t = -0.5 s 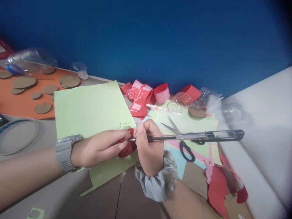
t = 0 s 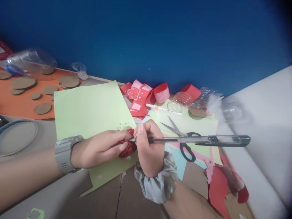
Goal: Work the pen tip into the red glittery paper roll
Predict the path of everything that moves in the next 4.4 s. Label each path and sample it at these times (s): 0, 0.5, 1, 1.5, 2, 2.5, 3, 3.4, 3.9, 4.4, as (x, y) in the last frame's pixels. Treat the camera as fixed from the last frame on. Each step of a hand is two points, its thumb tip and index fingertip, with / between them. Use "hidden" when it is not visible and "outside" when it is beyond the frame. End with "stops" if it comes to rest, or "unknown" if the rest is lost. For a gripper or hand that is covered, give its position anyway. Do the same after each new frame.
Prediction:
clear black ballpoint pen: (188, 140) (189, 140) (189, 140) (190, 141) (192, 142) (191, 142) (194, 142) (197, 148) (188, 139) (185, 137)

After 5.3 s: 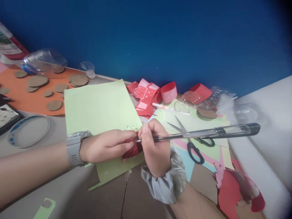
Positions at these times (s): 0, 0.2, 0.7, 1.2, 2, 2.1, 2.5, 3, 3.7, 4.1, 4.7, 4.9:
clear black ballpoint pen: (195, 134) (195, 135) (195, 133) (195, 132) (195, 132) (195, 131) (194, 130) (193, 129) (193, 128) (193, 127) (190, 127) (188, 129)

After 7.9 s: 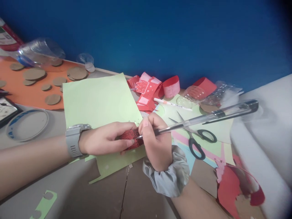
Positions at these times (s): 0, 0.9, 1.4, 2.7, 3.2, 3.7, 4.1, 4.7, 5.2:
clear black ballpoint pen: (195, 121) (193, 120) (194, 118) (187, 120) (190, 119) (188, 120) (194, 127) (192, 127) (188, 127)
red glittery paper roll: (131, 137) (131, 138) (131, 137) (132, 139) (131, 139) (132, 138) (136, 127) (135, 128) (136, 125)
left hand: (134, 143)/(131, 145) (134, 143)/(131, 145) (134, 143)/(132, 145) (137, 152)/(134, 144) (136, 152)/(133, 144) (137, 152)/(132, 144) (138, 140)/(141, 132) (139, 138)/(143, 147) (138, 138)/(146, 142)
right hand: (142, 121)/(150, 135) (143, 120)/(150, 135) (143, 119)/(150, 134) (150, 114)/(151, 130) (144, 118)/(150, 134) (150, 115)/(152, 131) (167, 111)/(158, 126) (163, 111)/(156, 127) (164, 113)/(155, 126)

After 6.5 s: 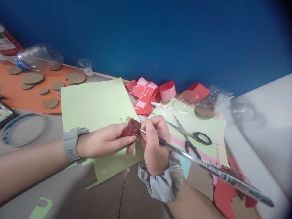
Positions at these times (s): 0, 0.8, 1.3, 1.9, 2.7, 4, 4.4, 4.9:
clear black ballpoint pen: (201, 163) (199, 137) (197, 140) (184, 129) (180, 127) (185, 130) (187, 131) (187, 133)
red glittery paper roll: (132, 130) (127, 138) (126, 138) (127, 138) (128, 138) (129, 139) stops
left hand: (137, 139)/(131, 150) (135, 152)/(131, 148) (134, 152)/(132, 148) (135, 152)/(133, 147) (134, 153)/(131, 147) (131, 144)/(135, 150) (132, 143)/(135, 151) (131, 139)/(134, 151)
right hand: (147, 121)/(145, 130) (140, 124)/(146, 140) (136, 125)/(145, 139) (138, 122)/(147, 136) (140, 119)/(148, 133) (138, 121)/(147, 135) (140, 121)/(147, 135) (141, 121)/(146, 135)

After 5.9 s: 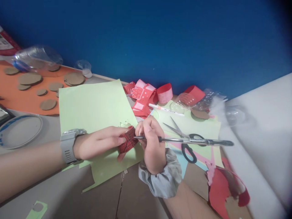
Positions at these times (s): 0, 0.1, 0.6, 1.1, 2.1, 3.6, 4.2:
clear black ballpoint pen: (183, 141) (181, 139) (175, 142) (174, 128) (184, 135) (190, 139) (191, 139)
left hand: (130, 140)/(129, 152) (132, 147)/(130, 152) (132, 158)/(127, 148) (134, 155)/(127, 150) (129, 145)/(133, 152) stops
right hand: (143, 123)/(143, 135) (140, 123)/(143, 135) (135, 120)/(140, 130) (139, 120)/(143, 134) (135, 125)/(143, 139) (135, 126)/(144, 140) (135, 127)/(144, 141)

